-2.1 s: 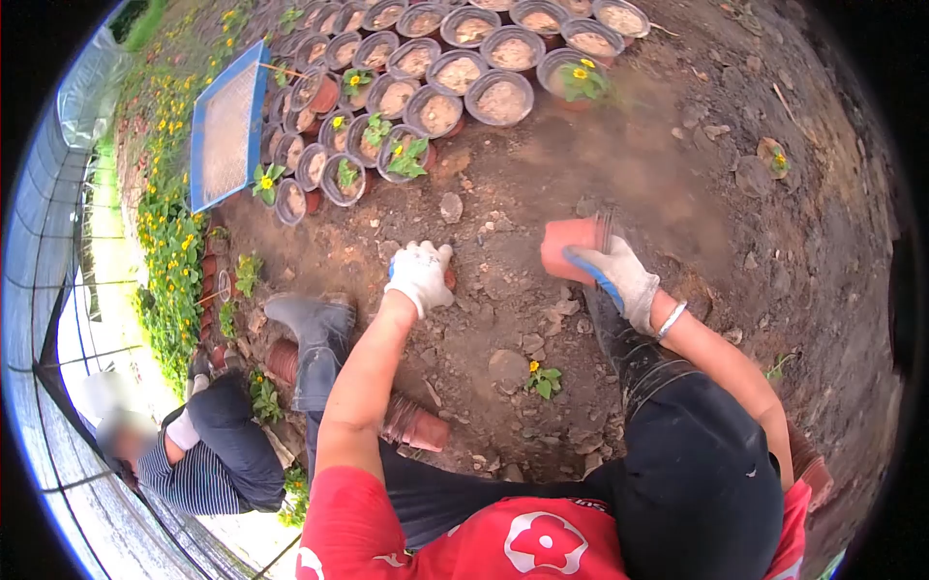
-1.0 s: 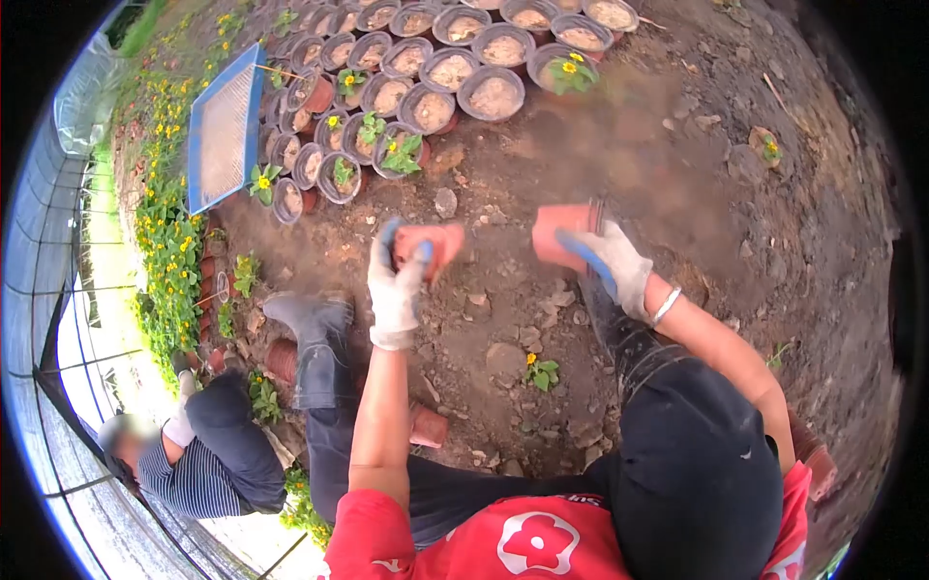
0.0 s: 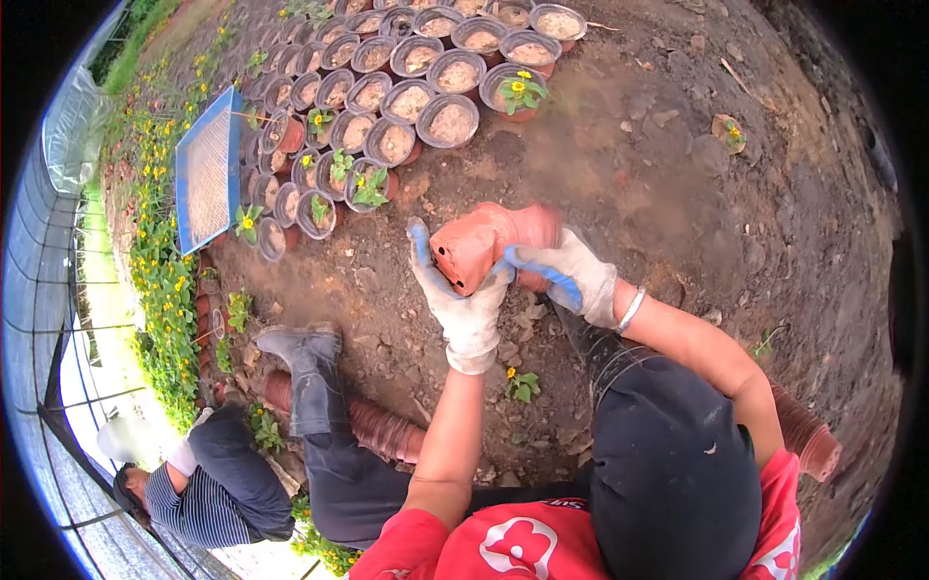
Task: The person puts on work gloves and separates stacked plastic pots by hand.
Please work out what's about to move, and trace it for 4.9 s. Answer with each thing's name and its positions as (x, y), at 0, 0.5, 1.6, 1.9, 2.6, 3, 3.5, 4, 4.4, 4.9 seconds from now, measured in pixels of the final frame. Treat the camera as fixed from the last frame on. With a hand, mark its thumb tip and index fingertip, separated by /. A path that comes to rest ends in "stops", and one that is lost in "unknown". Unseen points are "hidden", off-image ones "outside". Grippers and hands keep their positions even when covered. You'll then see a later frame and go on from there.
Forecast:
stack of terracotta-colored plastic pots: (531, 244) (515, 259) (535, 246) (535, 245) (537, 246) (540, 245) (542, 235) (526, 237) (531, 244) (536, 242)
terracotta-colored plastic pot: (472, 249) (496, 258) hidden hidden hidden hidden hidden hidden hidden hidden
terracotta-colored plastic pot: (369, 186) (369, 186) (406, 307) (432, 352) (424, 325) (433, 287) (412, 252) (441, 233) (471, 239) (477, 236)
left hand: (512, 266)/(418, 231) (530, 282)/(510, 246) (409, 305)/(395, 293) (444, 333)/(416, 312) (416, 309)/(399, 286) (433, 283)/(412, 264) (405, 261)/(381, 237) (433, 236)/(397, 208) (480, 251)/(423, 207) (492, 258)/(429, 210)
right hand: (515, 243)/(503, 236) (517, 262)/(501, 243) (523, 274)/(526, 252) (524, 274)/(526, 249) (525, 276)/(525, 251) (529, 273)/(529, 252) (537, 235)/(528, 221) (540, 242)/(523, 221) (539, 240)/(519, 225) (537, 235)/(517, 220)

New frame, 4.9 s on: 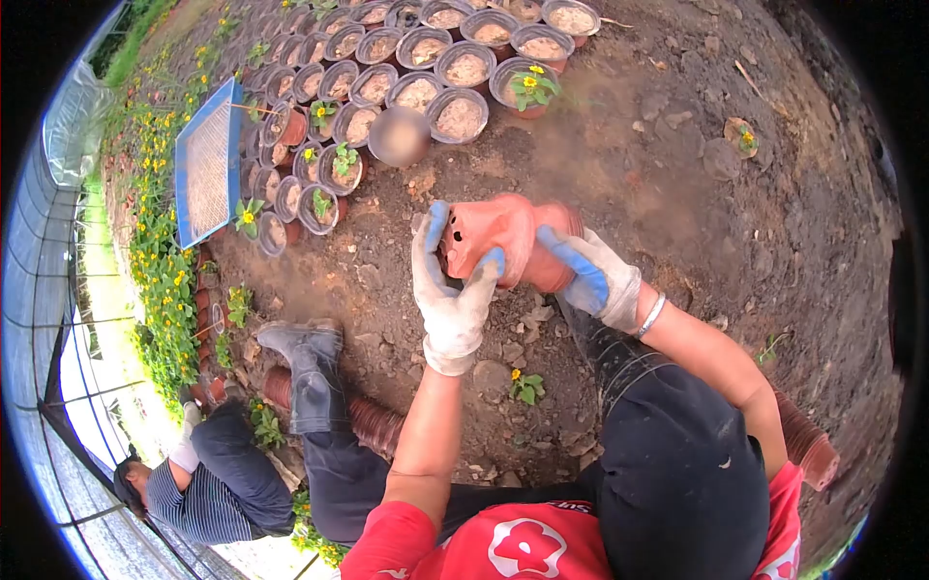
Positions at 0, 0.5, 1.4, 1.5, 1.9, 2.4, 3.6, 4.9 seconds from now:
terracotta-colored plastic pot: (488, 239) (511, 236) (503, 253) (502, 255) (471, 253) (494, 265) (535, 223) hidden
terracotta-colored plastic pot: (319, 209) (319, 209) (319, 209) (319, 209) (319, 209) (319, 209) (319, 209) (399, 276)
left hand: (503, 262)/(437, 210) (523, 281)/(501, 229) (525, 280)/(472, 228) (505, 269)/(465, 230) (469, 266)/(427, 233) (494, 273)/(467, 236) (513, 258)/(492, 223) (397, 288)/(404, 244)
right hand: (550, 240)/(529, 223) (566, 224)/(537, 211) (527, 265)/(529, 258) (527, 257)/(529, 259) (546, 228)/(543, 226) (530, 278)/(526, 260) (562, 271)/(557, 232) (568, 242)/(553, 230)

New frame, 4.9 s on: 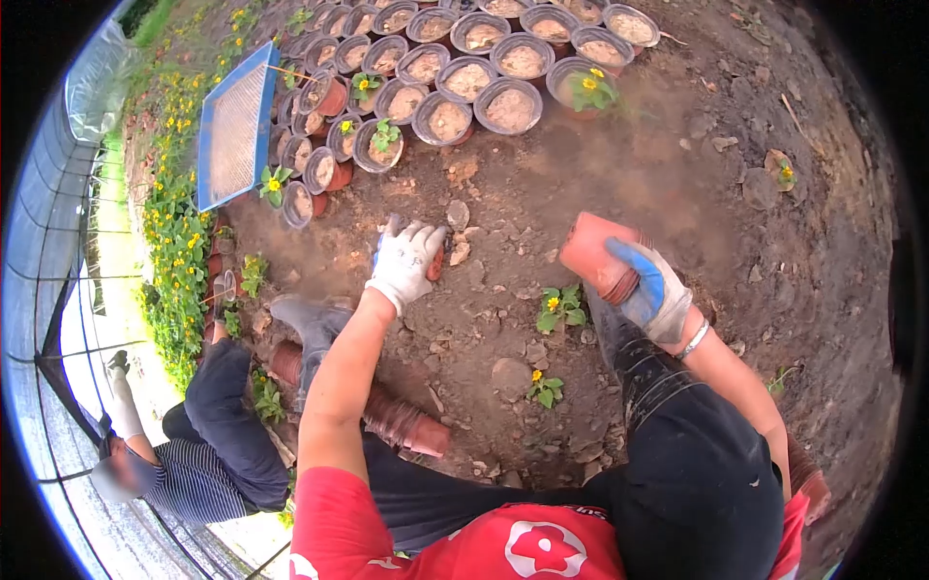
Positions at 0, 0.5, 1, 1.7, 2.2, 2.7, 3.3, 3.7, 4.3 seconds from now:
terracotta-colored plastic pot: (431, 262) (447, 307) (436, 344) (437, 268) (487, 222) (563, 243) (562, 249) (562, 256) (554, 276)
left hand: (427, 275)/(440, 230) (458, 320)/(457, 288) (438, 347)/(449, 316) (437, 270)/(417, 241) (470, 214)/(449, 195) (547, 234)/(527, 209) (548, 242)/(540, 217) (551, 255)/(525, 212) (536, 276)/(523, 215)
right hand: (615, 251)/(600, 236) (614, 245)/(596, 240) (619, 247)/(600, 238) (619, 245)/(601, 239) (618, 272)/(606, 244) (602, 292)/(589, 254) (607, 268)/(594, 241) (600, 268)/(587, 250) (591, 289)/(579, 271)

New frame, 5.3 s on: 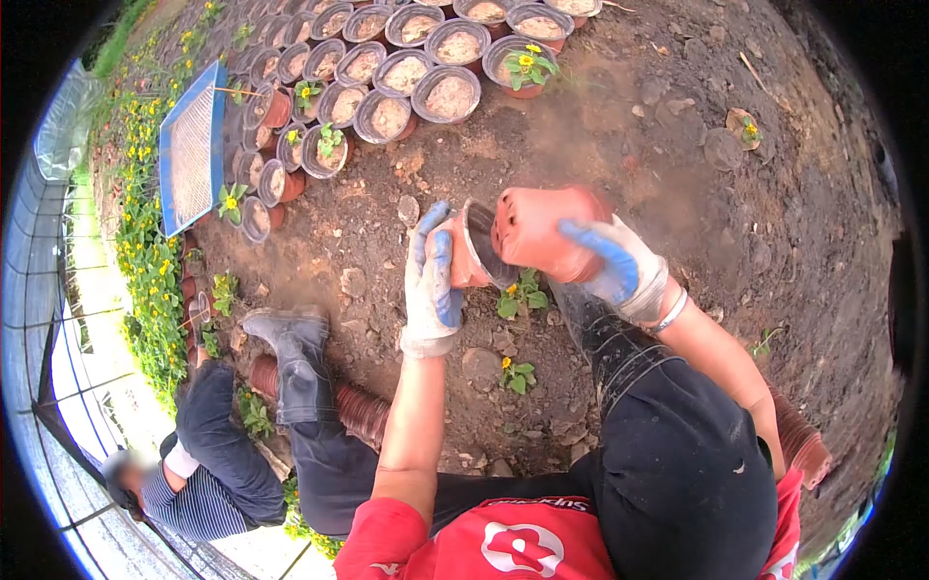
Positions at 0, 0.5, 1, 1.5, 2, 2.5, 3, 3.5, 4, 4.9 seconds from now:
stack of terracotta-colored plastic pots: (550, 233) (558, 238) (553, 226) (574, 223) (577, 230) (561, 238) (564, 235) (548, 242) (544, 235) (567, 218)
terracotta-colored plastic pot: (476, 246) (494, 229) (539, 216) hidden hidden hidden hidden hidden hidden hidden
terracotta-colored plastic pot: (325, 151) (325, 151) (325, 151) (321, 162) (323, 151) (361, 271) (363, 258) (368, 296) (424, 213) (562, 203)
left hand: (449, 235)/(448, 209) (524, 272)/(434, 182) (524, 257)/(488, 207) (344, 193)/(346, 162) (343, 179)/(347, 161) (355, 296)/(342, 263) (381, 258)/(360, 233) (379, 294)/(365, 267) (400, 207)/(380, 188) (490, 158)/(473, 107)
right hand: (565, 263)/(557, 225) (566, 233)/(542, 212) (560, 257)/(550, 224) (587, 212)/(570, 201) (586, 215)/(569, 212) (576, 223)/(556, 215) (576, 219)/(556, 213) (562, 257)/(548, 231) (563, 253)/(545, 223) (584, 211)/(567, 196)

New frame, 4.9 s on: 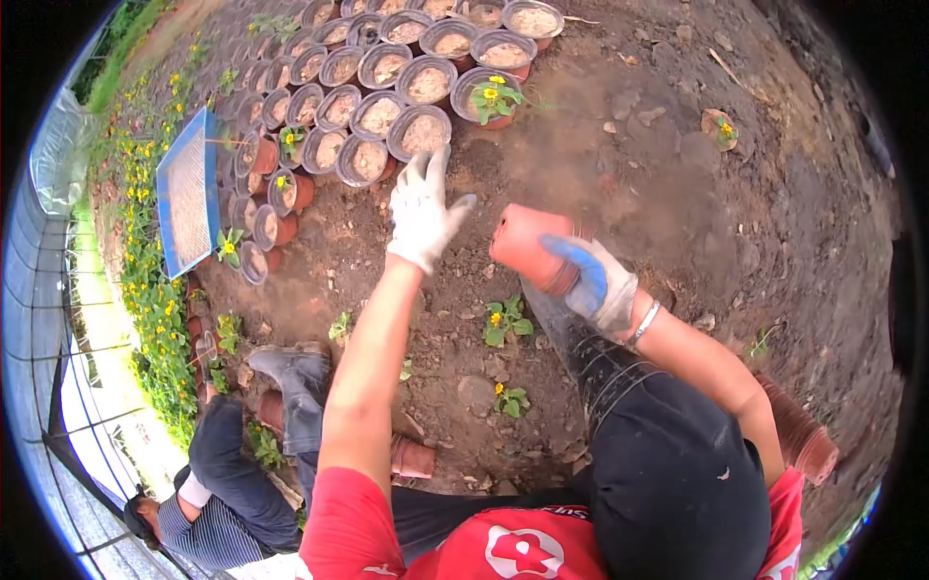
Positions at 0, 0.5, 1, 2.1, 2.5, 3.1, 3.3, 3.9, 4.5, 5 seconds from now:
stack of terracotta-colored plastic pots: (537, 249) (532, 268) (529, 267) (530, 267) (532, 268) (521, 263) (523, 269) (523, 263) (548, 253) (534, 268)
terracotta-colored plastic pot: (421, 133) (421, 256) (430, 257) (433, 323) (419, 323) (452, 246) (453, 255) (498, 258) (531, 245) hidden
terracotta-colored plastic pot: (366, 158) (366, 158) (366, 158) (366, 158) (366, 158) (366, 158) (366, 158) (366, 158) (385, 192) (398, 235)
left hand: (463, 195)/(441, 148) (406, 258)/(404, 230) (419, 255)/(421, 232) (446, 329)/(429, 302) (411, 323)/(398, 294) (452, 260)/(437, 235) (452, 269)/(448, 234) (516, 296)/(505, 254) (386, 197)/(384, 172) (400, 251)/(379, 206)
right hand: (552, 241)/(536, 228) (543, 268)/(528, 253) (541, 279)/(527, 259) (546, 255)/(525, 247) (551, 267)/(534, 249) (548, 270)/(524, 245) (539, 278)/(520, 253) (533, 271)/(516, 241) (567, 242)/(549, 230) (555, 262)/(536, 252)

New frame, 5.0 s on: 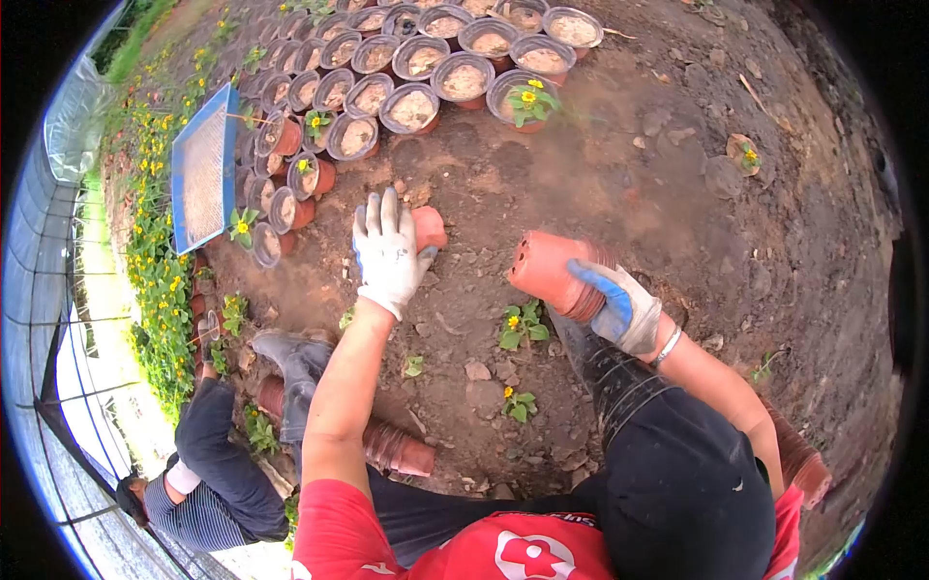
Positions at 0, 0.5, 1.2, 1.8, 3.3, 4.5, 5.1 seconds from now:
stack of terracotta-colored plastic pots: (562, 275) (564, 275) (563, 277) (572, 277) (581, 284) stops
terracotta-colored plastic pot: (425, 229) (421, 228) (440, 262) (503, 212) stops
terracotta-colored plastic pot: (411, 109) (411, 109) (411, 109) (411, 109) (400, 147) (404, 120) (398, 139)
left hand: (423, 245)/(407, 198) (422, 250)/(418, 218) (425, 265)/(414, 237) (433, 178)/(408, 132) (451, 170)/(414, 151) (415, 134)/(368, 106) (385, 158)/(351, 126)
right hand: (583, 271)/(564, 259) (585, 278)/(574, 263) (586, 287)/(574, 255) (589, 310)/(582, 278) (599, 309)/(590, 274) (601, 299)/(596, 272) (598, 294)/(589, 272)

